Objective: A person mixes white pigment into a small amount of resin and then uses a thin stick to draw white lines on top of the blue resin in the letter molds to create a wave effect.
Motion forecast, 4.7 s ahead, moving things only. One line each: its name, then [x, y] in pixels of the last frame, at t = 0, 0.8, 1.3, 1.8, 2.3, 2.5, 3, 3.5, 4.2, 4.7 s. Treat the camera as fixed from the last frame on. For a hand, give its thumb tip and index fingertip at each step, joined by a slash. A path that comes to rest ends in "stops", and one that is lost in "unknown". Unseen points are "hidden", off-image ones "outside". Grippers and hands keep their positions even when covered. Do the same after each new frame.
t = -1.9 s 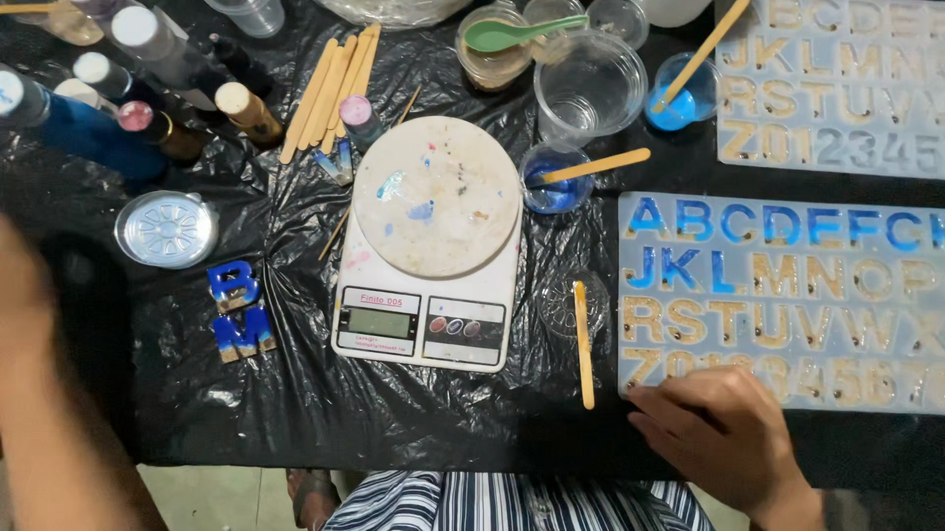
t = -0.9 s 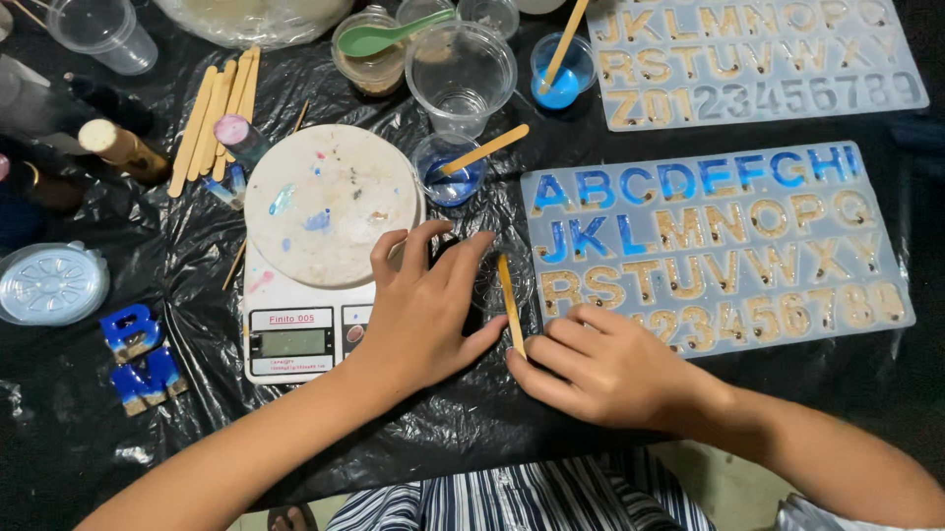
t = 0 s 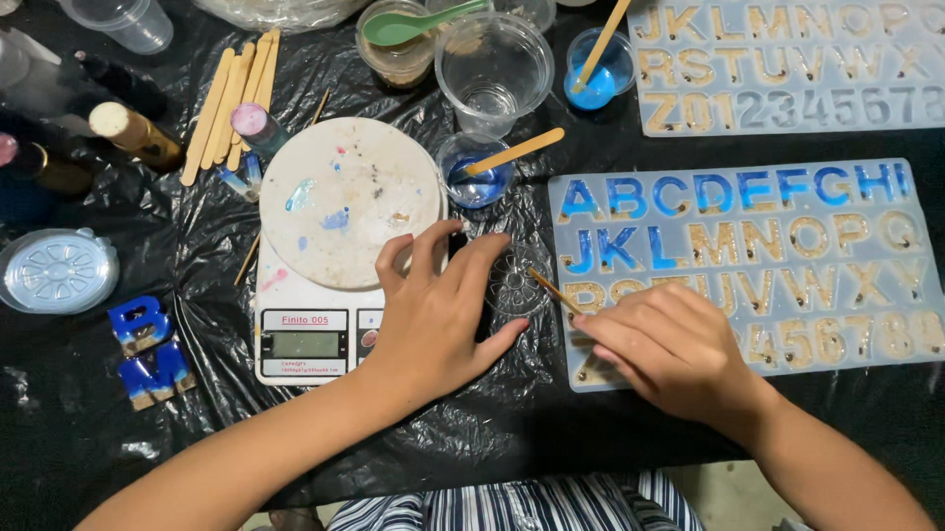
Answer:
small clear plastic cup: [518, 282] [512, 285] [517, 281] [543, 288] [679, 322] [723, 325] [796, 290] [836, 271] [804, 241] [668, 278]
wooden stick with resin-stained tip: [567, 304] [568, 309] [600, 316] [637, 328] [826, 394] [895, 393] outside [906, 273] outside outside
left hand: [524, 319]/[498, 243] [524, 313]/[501, 252] [537, 324]/[526, 251] [558, 344]/[547, 247] [701, 386]/[700, 280] [745, 380]/[766, 285] [810, 336]/[843, 236] [850, 314]/[883, 217] [831, 289]/[844, 191] [705, 319]/[695, 224]
right hand: [595, 346]/[584, 325] [595, 353]/[581, 332] [646, 368]/[617, 337] [653, 353]/[651, 338] [904, 432]/[846, 405] outside/[910, 399] outside outside outside outside

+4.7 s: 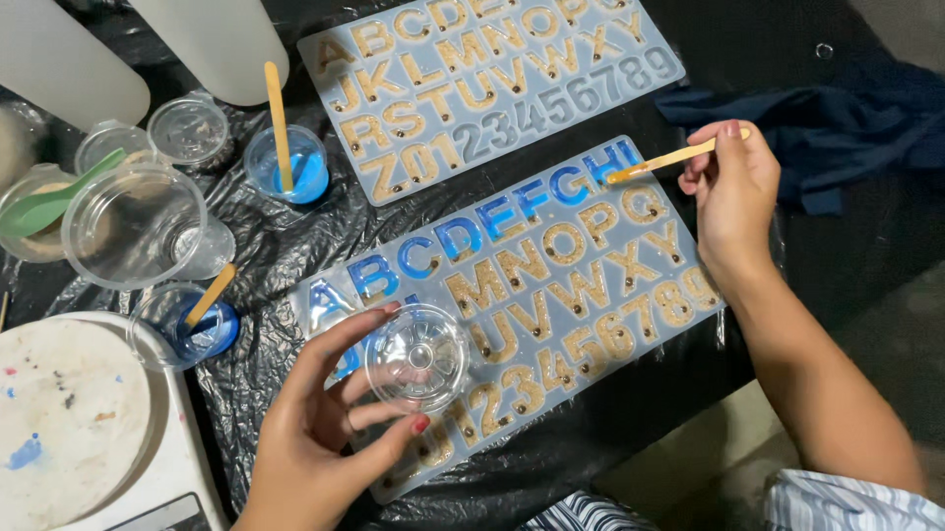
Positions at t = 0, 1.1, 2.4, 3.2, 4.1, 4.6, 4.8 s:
small clear plastic cup: [416, 358] [413, 354] [413, 353] [414, 353] [453, 337] [504, 353] [500, 352]
wooden stick with resin-stained tip: [678, 156] [680, 156] [679, 160] [678, 161] [692, 152] [620, 314] [612, 315]
left hand: [415, 420]/[381, 319] [411, 416]/[378, 320] [410, 414]/[379, 321] [410, 412]/[381, 321] [448, 396]/[424, 301] [503, 415]/[479, 314] [498, 411]/[476, 317]
right hand: [730, 122]/[697, 143] [730, 125]/[696, 144] [726, 128]/[695, 148] [730, 133]/[694, 149] [747, 129]/[721, 145] [678, 303]/[638, 302] [663, 312]/[627, 309]

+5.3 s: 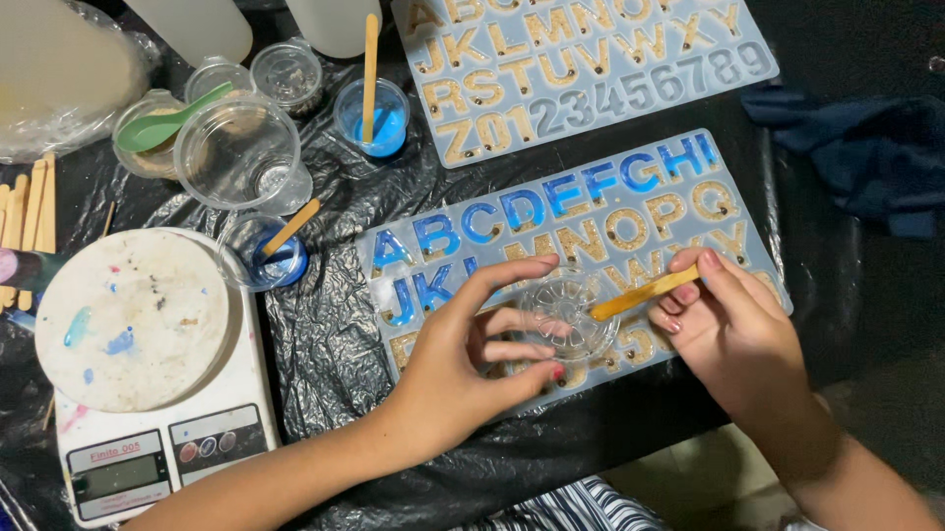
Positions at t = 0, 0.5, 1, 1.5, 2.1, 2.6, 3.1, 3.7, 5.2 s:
small clear plastic cup: [570, 313] [558, 305] [550, 305] [549, 305] [550, 302] [551, 300] [594, 299] [573, 295] [570, 291]
wooden stick with resin-stained tip: [647, 292] [741, 221] [778, 154] [768, 158] [763, 160] [760, 158] [752, 157] stops
left hand: [559, 371]/[551, 276] [547, 361]/[535, 271] [543, 360]/[527, 276] [540, 359]/[523, 274] [540, 357]/[524, 273] [542, 357]/[525, 270] [582, 359]/[571, 266] [561, 353]/[547, 261] [557, 349]/[545, 260]
right hand: [704, 259]/[676, 268] [789, 199]/[772, 207] [856, 126]/[799, 143] [836, 129]/[783, 146] [827, 136]/[774, 148] [818, 140]/[764, 154] [806, 136]/[755, 151] stops

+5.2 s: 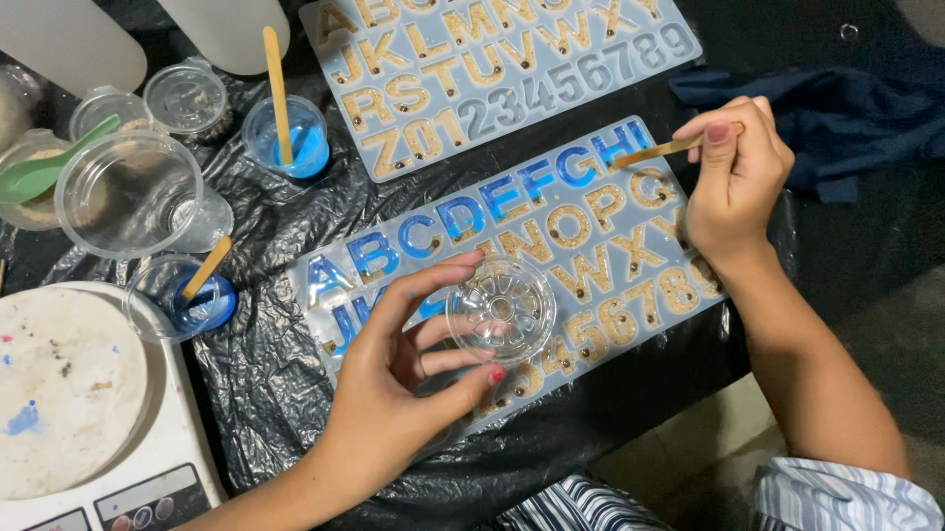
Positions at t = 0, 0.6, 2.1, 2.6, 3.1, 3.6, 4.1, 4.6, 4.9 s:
small clear plastic cup: [501, 310] [496, 310] [469, 307] [475, 312] [459, 295] [465, 292] [477, 295] stops
wooden stick with resin-stained tip: [676, 146] [659, 207] [561, 288] [577, 281] [606, 258] [716, 131] [703, 142] [690, 146] [686, 148]
left hand: [493, 372]/[472, 280] [493, 371]/[465, 272] [474, 364]/[422, 267] [482, 372]/[431, 272] [463, 359]/[411, 266] [464, 355]/[418, 263] [470, 359]/[428, 274] stops
right hand: [722, 122]/[681, 137] [733, 195]/[696, 197] [612, 283]/[586, 279] [628, 270]/[601, 267] [664, 254]/[637, 251] [779, 127]/[751, 131] [767, 109]/[721, 131] [743, 118]/[704, 134] [738, 119]/[701, 133]

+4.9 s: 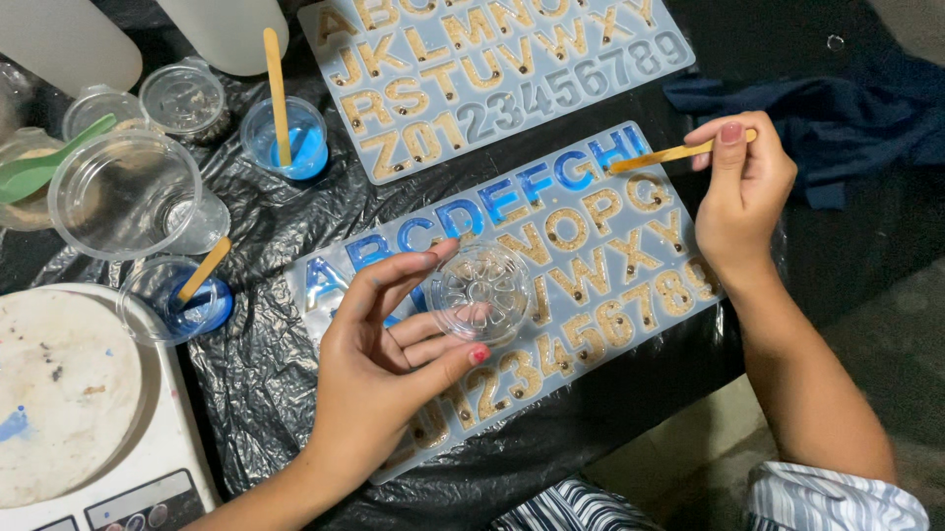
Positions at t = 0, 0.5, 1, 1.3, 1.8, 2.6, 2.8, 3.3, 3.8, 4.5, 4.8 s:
small clear plastic cup: [481, 295] [482, 293] [480, 293] [480, 293] [482, 292] [511, 277] [527, 256] [543, 261] [557, 251] [613, 145] [609, 142]
wooden stick with resin-stained tip: [682, 152] [681, 150] [683, 150] [684, 151] [685, 150] [707, 133] [711, 154] [645, 229] [599, 263] [694, 155] [700, 157]
left hand: [473, 354]/[435, 270] [474, 353]/[436, 270] [474, 353]/[436, 270] [475, 352]/[435, 272] [475, 352]/[437, 269] [507, 332]/[478, 251] [523, 304]/[496, 227] [539, 311]/[512, 226] [559, 305]/[526, 221] [612, 185]/[584, 110] [608, 181]/[578, 109]
right hand: [733, 124]/[696, 138] [731, 122]/[695, 136] [732, 124]/[695, 138] [733, 125]/[694, 140] [734, 124]/[697, 138] [770, 109]/[738, 127] [784, 124]/[747, 143] [696, 233]/[669, 229] [658, 253]/[629, 253] [747, 155]/[725, 154] [752, 162]/[734, 159]

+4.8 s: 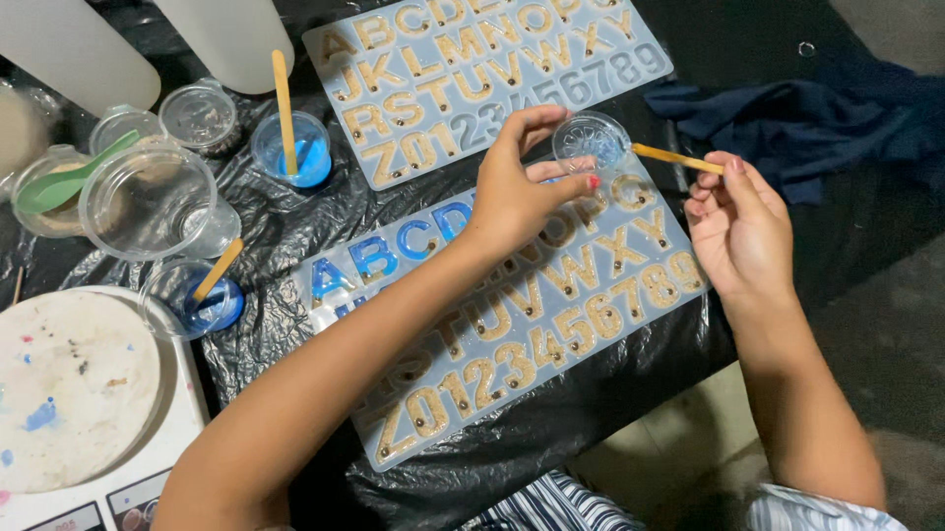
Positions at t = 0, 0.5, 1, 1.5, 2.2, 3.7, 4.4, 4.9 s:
small clear plastic cup: [592, 146] [532, 217] [441, 318] [432, 307] stops
wooden stick with resin-stained tip: [681, 159] [708, 145] [690, 145] [688, 149] [703, 139] [684, 148] [681, 149] [675, 152]
left hand: [593, 182]/[563, 117] [529, 262]/[502, 175] [433, 375]/[404, 292] [423, 366]/[393, 286] [428, 367]/[397, 287] stops
right hand: [729, 162]/[712, 160] [760, 122]/[728, 136] [734, 122]/[706, 135] [732, 126]/[704, 138] [759, 112]/[724, 131] [723, 125]/[697, 138] [720, 127]/[692, 138] [709, 135]/[683, 146]

